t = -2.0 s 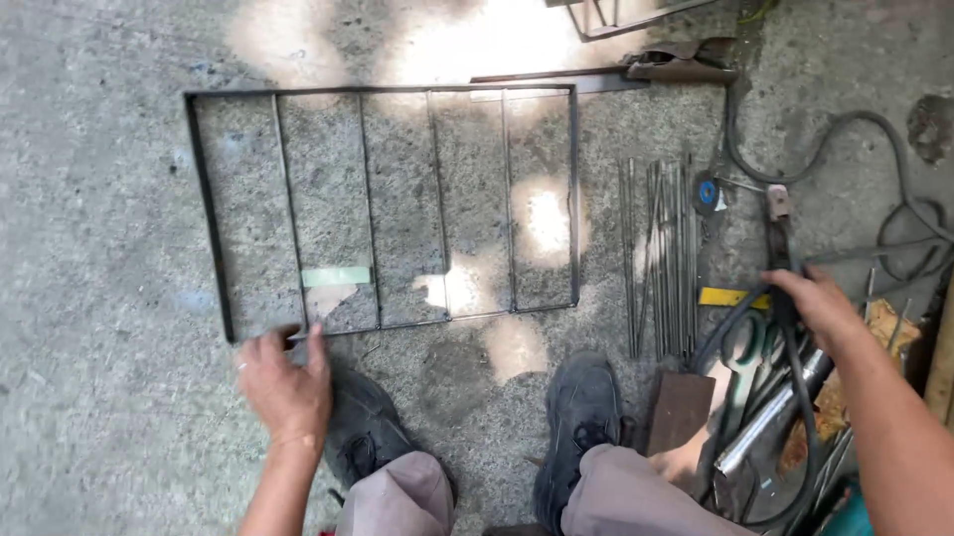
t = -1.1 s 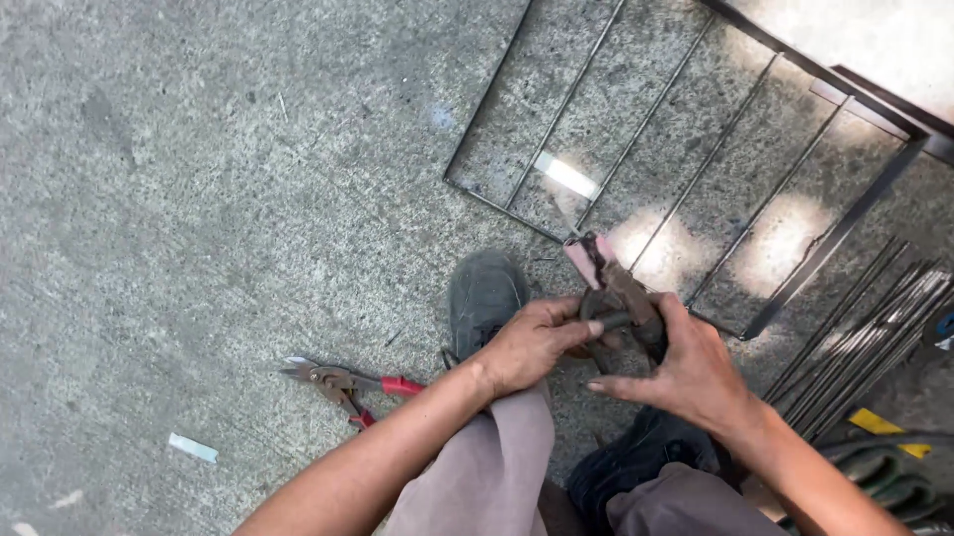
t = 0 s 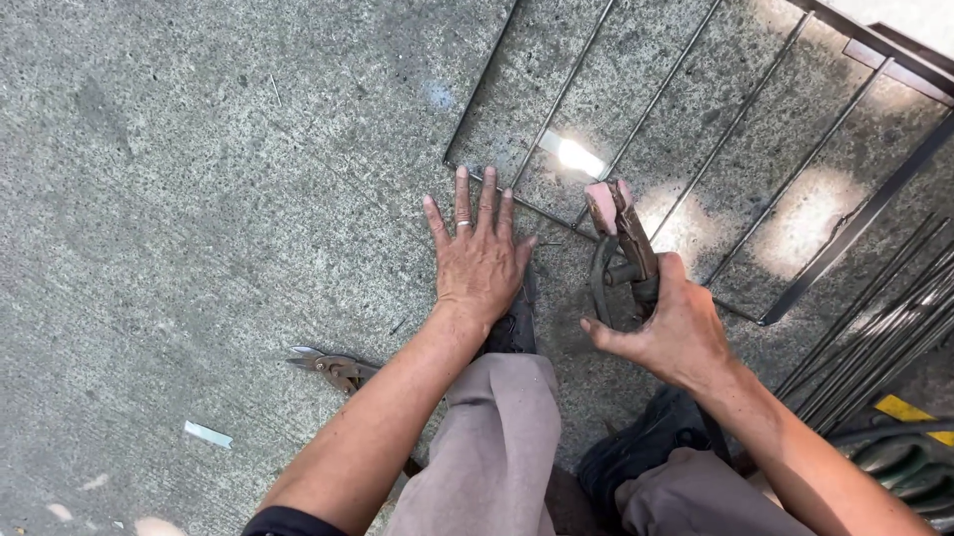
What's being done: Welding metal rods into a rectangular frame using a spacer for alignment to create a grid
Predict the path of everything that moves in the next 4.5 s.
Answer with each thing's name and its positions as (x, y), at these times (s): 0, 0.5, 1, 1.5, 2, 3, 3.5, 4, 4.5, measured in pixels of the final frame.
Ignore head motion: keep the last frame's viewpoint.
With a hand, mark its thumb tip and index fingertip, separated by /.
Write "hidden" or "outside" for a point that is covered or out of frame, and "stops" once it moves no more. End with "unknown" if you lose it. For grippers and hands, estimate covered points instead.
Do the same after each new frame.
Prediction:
welding electrode holder with pink jaws: (628, 250) (585, 260) (581, 260) (579, 258) (574, 259) (570, 257) (731, 254) outside outside
left hand: (533, 235)/(503, 193) (555, 298)/(542, 332) (550, 294)/(544, 333) (546, 293)/(544, 330) (544, 291)/(545, 327) (542, 286)/(545, 319) (532, 164)/(523, 179) (556, 128)/(547, 121) (534, 117)/(516, 119)
right hand: (583, 323)/(639, 277) (555, 340)/(613, 277) (553, 341)/(605, 279) (553, 337)/(602, 281) (550, 337)/(598, 280) (546, 336)/(593, 280) (659, 323)/(724, 283) (865, 341)/(946, 341) (891, 347)/outside

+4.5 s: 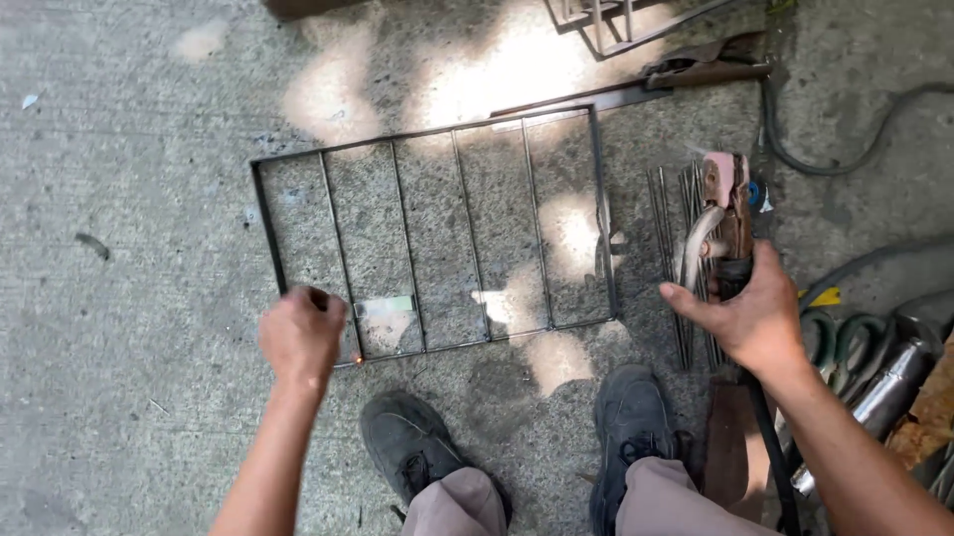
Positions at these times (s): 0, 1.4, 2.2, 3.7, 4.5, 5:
welding electrode holder with pink jaws: (729, 226) (723, 196) (662, 192) (582, 157) (575, 156) (657, 135)
small flat metal spacer strip: (383, 305) (553, 162) stops
left hand: (329, 298)/(321, 305) (521, 177)/(518, 183) (601, 214)/(517, 192) (589, 222)/(515, 189) (588, 222)/(514, 192) (595, 199)/(513, 185)
right hand: (675, 293)/(723, 261) (664, 262)/(711, 239) (619, 268)/(675, 220) (600, 231)/(624, 154) (585, 232)/(619, 156) (621, 221)/(684, 160)

